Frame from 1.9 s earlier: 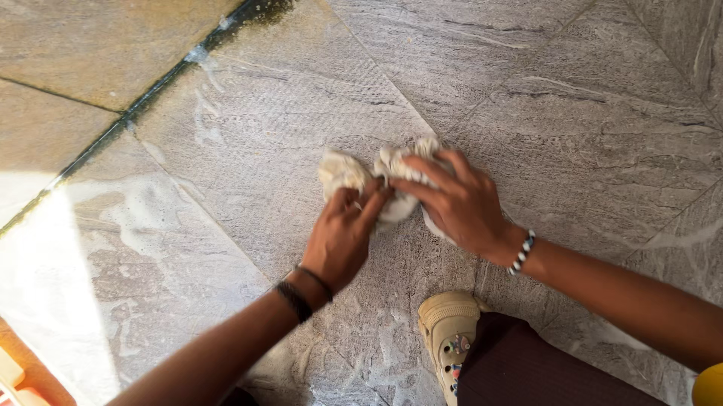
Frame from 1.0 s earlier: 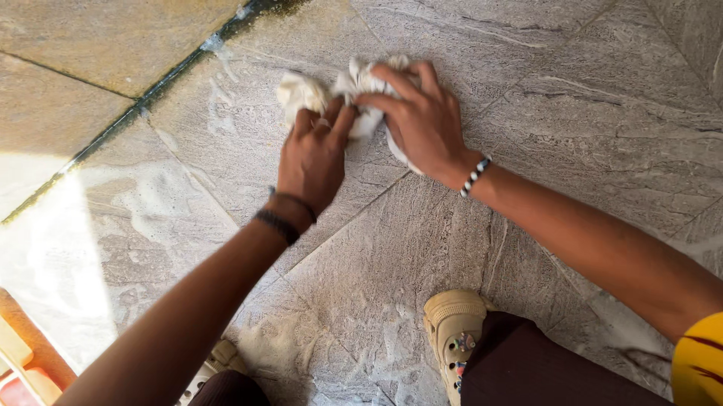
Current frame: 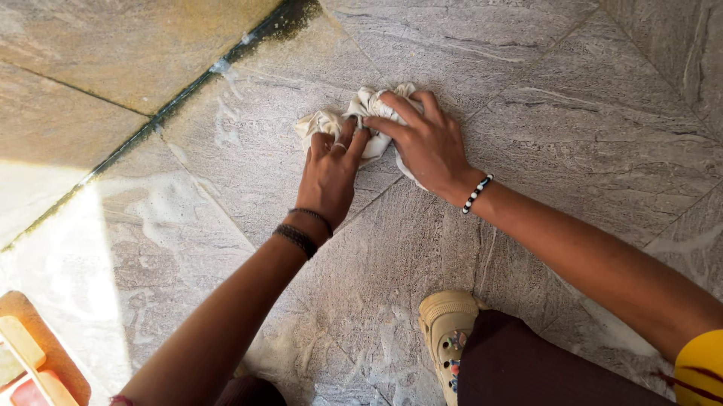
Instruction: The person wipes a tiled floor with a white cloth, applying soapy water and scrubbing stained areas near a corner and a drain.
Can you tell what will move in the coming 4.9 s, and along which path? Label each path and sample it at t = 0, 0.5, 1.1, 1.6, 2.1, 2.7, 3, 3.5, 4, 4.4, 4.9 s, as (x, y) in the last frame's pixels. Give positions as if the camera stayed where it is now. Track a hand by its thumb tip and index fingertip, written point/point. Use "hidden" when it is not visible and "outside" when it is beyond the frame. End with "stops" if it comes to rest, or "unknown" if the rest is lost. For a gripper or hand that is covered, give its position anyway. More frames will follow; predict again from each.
white cloth: (367, 122) (417, 205) (400, 130) (329, 188) (4, 205) outside outside outside outside hidden outside
left hand: (345, 160)/(364, 127) (397, 244)/(419, 215) (383, 158)/(402, 133) (302, 207)/(319, 184) outside outside outside outside outside outside outside
right hand: (401, 127)/(373, 125) (452, 219)/(426, 209) (435, 149)/(414, 132) (360, 203)/(341, 188) (54, 202)/outside outside outside outside outside unknown

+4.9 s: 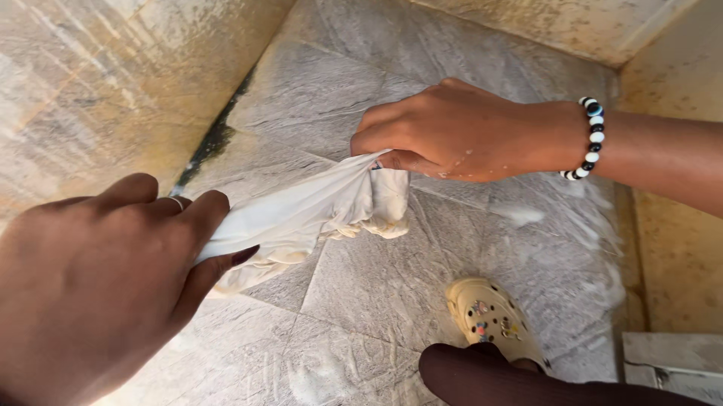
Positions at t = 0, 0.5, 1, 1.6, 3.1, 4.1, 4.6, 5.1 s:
white cloth: (311, 217) (339, 210) (327, 148) (373, 67) (353, 123) (353, 95) (344, 120) (345, 114)
left hand: (226, 269)/(181, 243) (250, 309)/(206, 283) (239, 237)/(220, 245) (300, 89)/(300, 82) (357, 175)/(348, 124) (348, 148)/(352, 91) (344, 86)/(345, 59) outside
right hand: (382, 175)/(360, 156) (410, 154)/(372, 145) (371, 93)/(348, 88) (420, 67)/(408, 49) (384, 156)/(368, 138) (352, 130)/(354, 85) (352, 149)/(348, 113) (350, 143)/(349, 113)

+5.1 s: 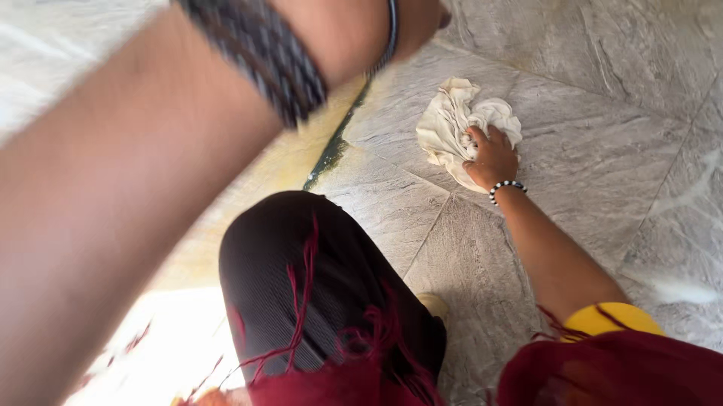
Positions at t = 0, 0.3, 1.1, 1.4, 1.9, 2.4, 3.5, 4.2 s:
white cloth: (463, 131) (465, 130) (467, 149) (467, 125) (457, 187) (464, 125) (424, 139) (428, 198)
left hand: (432, 45)/(387, 22) (443, 69)/(411, 35) (453, 188)/(456, 110) (458, 168)/(452, 89) (456, 214)/(449, 169) (442, 154)/(453, 105) (408, 166)/(416, 127) (430, 226)/(413, 195)
right hand: (463, 166)/(468, 131) (464, 164)/(472, 130) (470, 183)/(469, 132) (473, 155)/(464, 106) (464, 229)/(464, 182) (458, 163)/(463, 114) (422, 179)/(421, 138) (440, 257)/(439, 210)

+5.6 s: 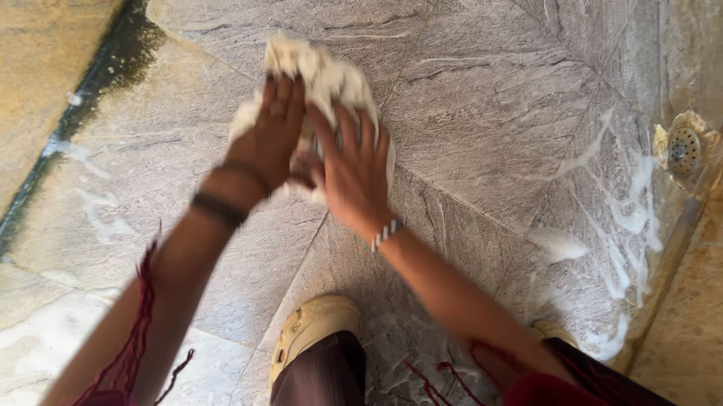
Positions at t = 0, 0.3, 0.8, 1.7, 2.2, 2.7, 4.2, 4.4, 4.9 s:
white cloth: (313, 115) (317, 70) (353, 173) (364, 136) (370, 137) (383, 142) (458, 223) (498, 189) (531, 145)
left hand: (311, 181)/(301, 79) (322, 147)/(299, 34) (370, 246)/(354, 152) (378, 215)/(367, 122) (384, 204)/(374, 106) (394, 222)/(391, 134) (453, 293)/(479, 207) (491, 250)/(516, 160) (518, 201)/(532, 117)
right hand: (307, 158)/(315, 105) (312, 107)/(317, 59) (356, 222)/(370, 181) (365, 182)/(381, 143) (369, 166)/(383, 131) (386, 183)/(405, 148) (467, 249)/(498, 226) (506, 207)/(541, 189) (538, 155)/(567, 137)

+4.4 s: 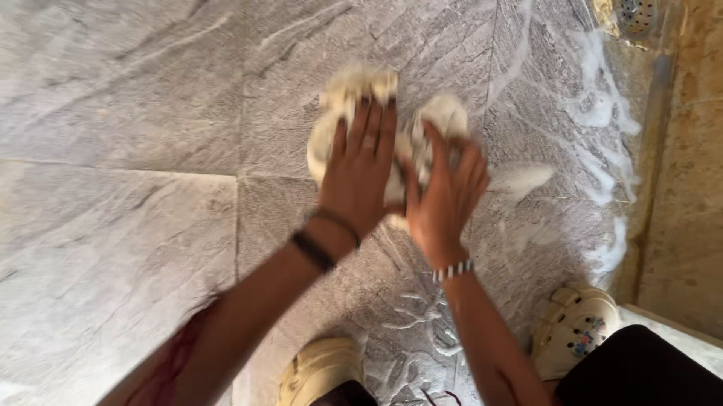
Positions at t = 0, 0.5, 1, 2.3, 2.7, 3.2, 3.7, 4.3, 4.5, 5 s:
white cloth: (386, 141) (403, 73) (446, 217) (514, 217) (478, 151) (458, 190) (506, 51) (390, 248) (377, 172) (571, 107)
left hand: (409, 206)/(389, 103) (417, 140)/(390, 41) (444, 266)/(461, 195) (462, 296)/(488, 222) (441, 295)/(456, 236) (427, 315)/(434, 278) (402, 276)/(395, 226) (339, 196)/(322, 157) (335, 197)/(316, 151) (339, 201)/(313, 160)
right hand: (404, 156)/(430, 122) (415, 80)/(437, 47) (471, 232)/(494, 215) (557, 200)/(602, 190) (437, 148)/(465, 104) (458, 192)/(475, 159) (479, 36)/(493, 17) (376, 294)/(339, 273) (347, 174)/(336, 149) (596, 127)/(590, 98)

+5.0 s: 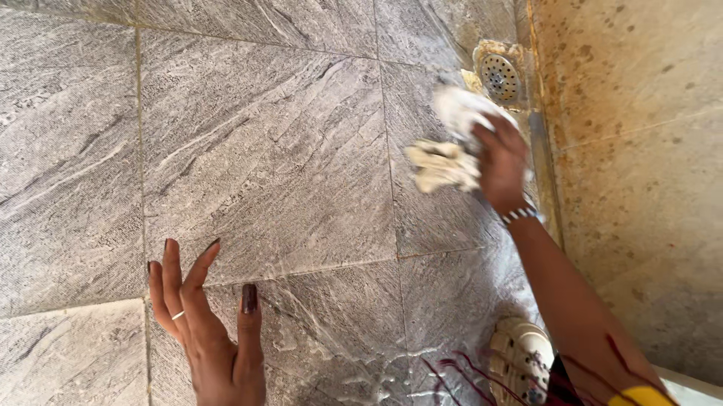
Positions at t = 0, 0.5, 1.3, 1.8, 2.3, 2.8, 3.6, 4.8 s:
white cloth: (461, 138) (441, 209) (468, 126) (383, 255) (404, 165) (426, 268) (502, 226) (333, 361)
left hand: (250, 291)/(216, 255) (287, 288)/(253, 247) (250, 282)/(205, 233) (281, 296)/(237, 242) (295, 303)/(244, 243) (295, 302)/(257, 246) (317, 332)/(279, 260) (338, 384)/(330, 333)
right hand: (485, 151)/(473, 128) (417, 243)/(438, 221) (474, 154)/(486, 127) (359, 291)/(389, 253) (420, 197)/(433, 167) (399, 286)/(433, 262) (493, 253)/(517, 237) outside/(338, 374)

